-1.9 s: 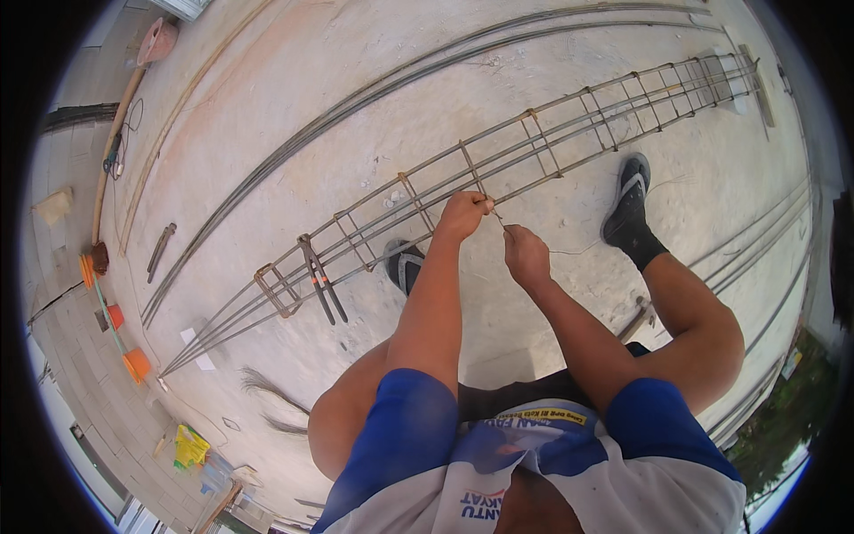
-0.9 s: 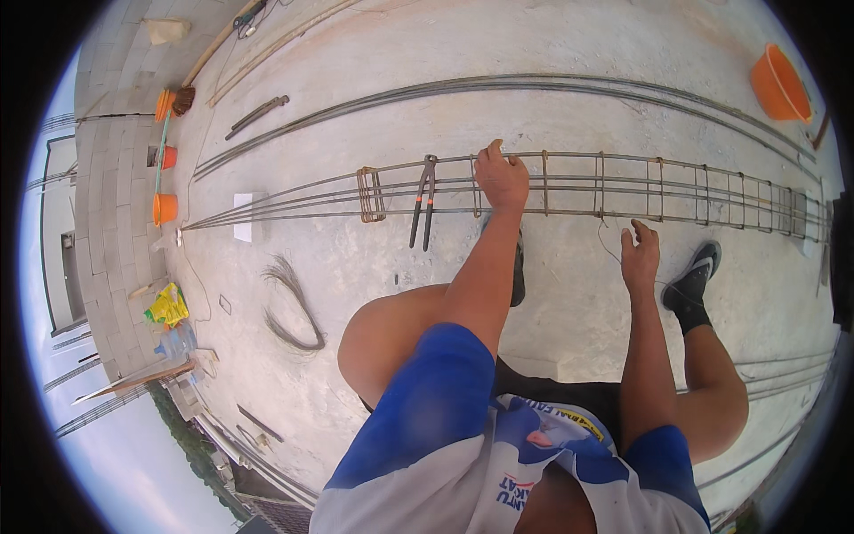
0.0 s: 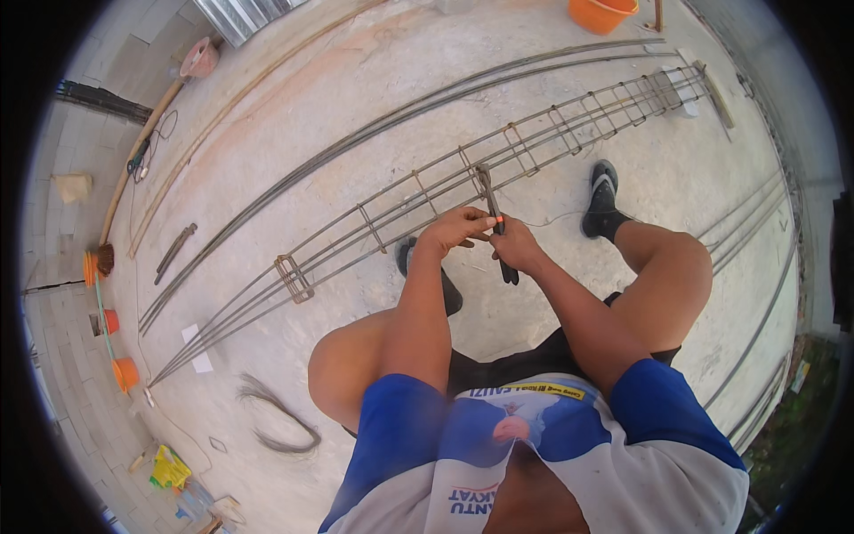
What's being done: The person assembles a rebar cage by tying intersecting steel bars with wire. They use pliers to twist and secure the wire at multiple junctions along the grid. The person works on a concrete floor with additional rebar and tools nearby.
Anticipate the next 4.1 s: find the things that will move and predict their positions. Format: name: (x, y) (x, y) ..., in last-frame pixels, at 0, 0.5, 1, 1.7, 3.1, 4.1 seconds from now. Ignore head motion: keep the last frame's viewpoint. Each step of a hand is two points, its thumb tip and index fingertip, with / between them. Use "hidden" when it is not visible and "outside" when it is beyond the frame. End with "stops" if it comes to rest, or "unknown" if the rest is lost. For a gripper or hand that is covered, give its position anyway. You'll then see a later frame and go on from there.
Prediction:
black pliers with orange bands: (496, 222) (499, 240) (498, 239) (507, 233) (542, 205) (536, 197)
thin piece of tie wire: (544, 223) (536, 241) (533, 242) (539, 241) (534, 235) (532, 235)
left hand: (491, 214)/(484, 215) (484, 193)/(475, 198) (484, 194)/(479, 198) (488, 192)/(484, 195) (498, 193)/(495, 197) (500, 193)/(495, 198)
right hand: (497, 237)/(499, 216) (507, 261)/(503, 235) (507, 256)/(505, 229) (512, 254)/(509, 229) (562, 227)/(546, 203) (537, 216)/(535, 192)

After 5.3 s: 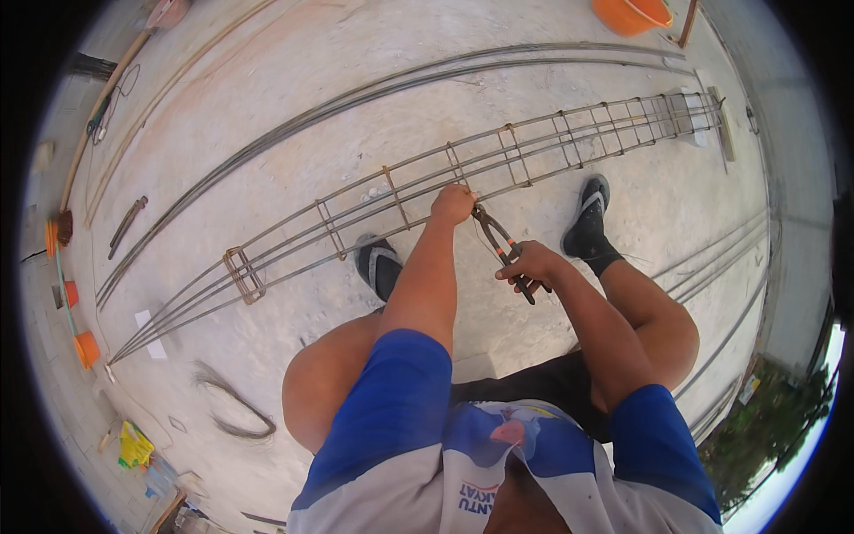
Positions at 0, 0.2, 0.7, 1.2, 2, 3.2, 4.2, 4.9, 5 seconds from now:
black pliers with orange bands: (503, 250) (518, 228) (528, 207) (523, 237) (507, 220) (504, 216) (506, 218) stops
thin piece of tie wire: (494, 252) (511, 250) (548, 241) (524, 213) hidden hidden hidden hidden hidden
left hand: (476, 196)/(470, 200) (477, 191)/(471, 196) (479, 193)/(473, 197) (484, 192)/(478, 194) (312, 186)/(304, 172) (354, 197)/(349, 192) (370, 186)/(363, 187) (410, 174)/(394, 167) (418, 187)/(400, 178)
right hand: (502, 277)/(509, 268) (529, 241)/(529, 216) (548, 206)/(548, 200) (520, 251)/(532, 253) (505, 233)/(513, 240) (503, 231)/(515, 237) (504, 234)/(513, 239) (512, 227)/(518, 240) (512, 226)/(519, 241)

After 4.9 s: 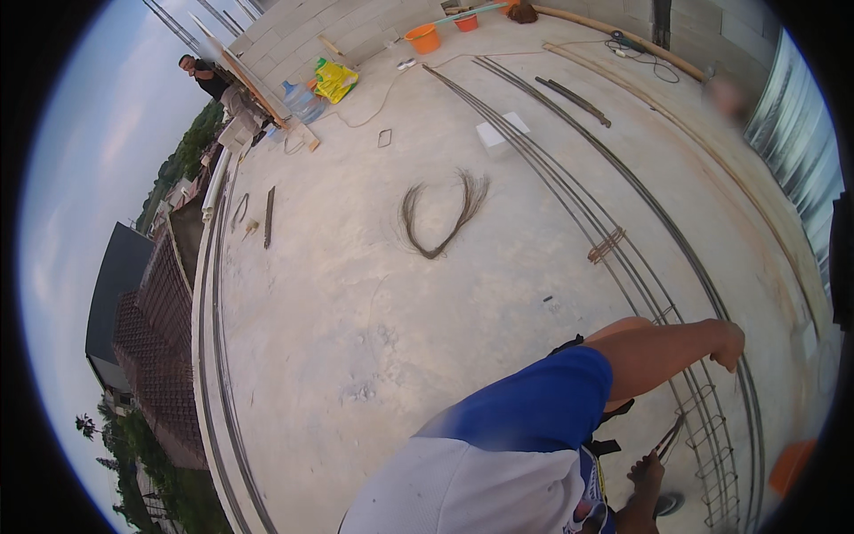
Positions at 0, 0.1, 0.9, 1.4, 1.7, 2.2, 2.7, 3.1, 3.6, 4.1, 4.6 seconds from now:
black pliers with orange bands: (660, 447) (659, 448) (650, 455) (646, 456) (649, 454) (649, 452) (647, 454) (641, 447) (659, 442) (751, 255) (688, 288)
thin piece of tie wire: hidden hidden hidden hidden hidden (631, 494) (619, 489) (610, 486) (615, 469) (723, 367) (792, 387)
left hand: (729, 371)/(723, 360) (725, 377)/(720, 366) (667, 432)/(647, 440) (670, 440)/(665, 446) (666, 446)/(660, 449) (677, 428)/(667, 438) (674, 438)/(666, 441) (669, 437)/(664, 443) (693, 425)/(685, 430) (770, 213)/(762, 230) (699, 294)/(703, 295)
right hand: (656, 450)/(644, 458) (658, 449)/(643, 459) (663, 462)/(643, 464) (659, 468)/(645, 466) (637, 463)/(654, 469) (644, 455)/(639, 461) (640, 466)/(644, 471) (647, 451)/(635, 452) (659, 449)/(645, 449) (724, 374)/(717, 378) (771, 434)/(772, 433)

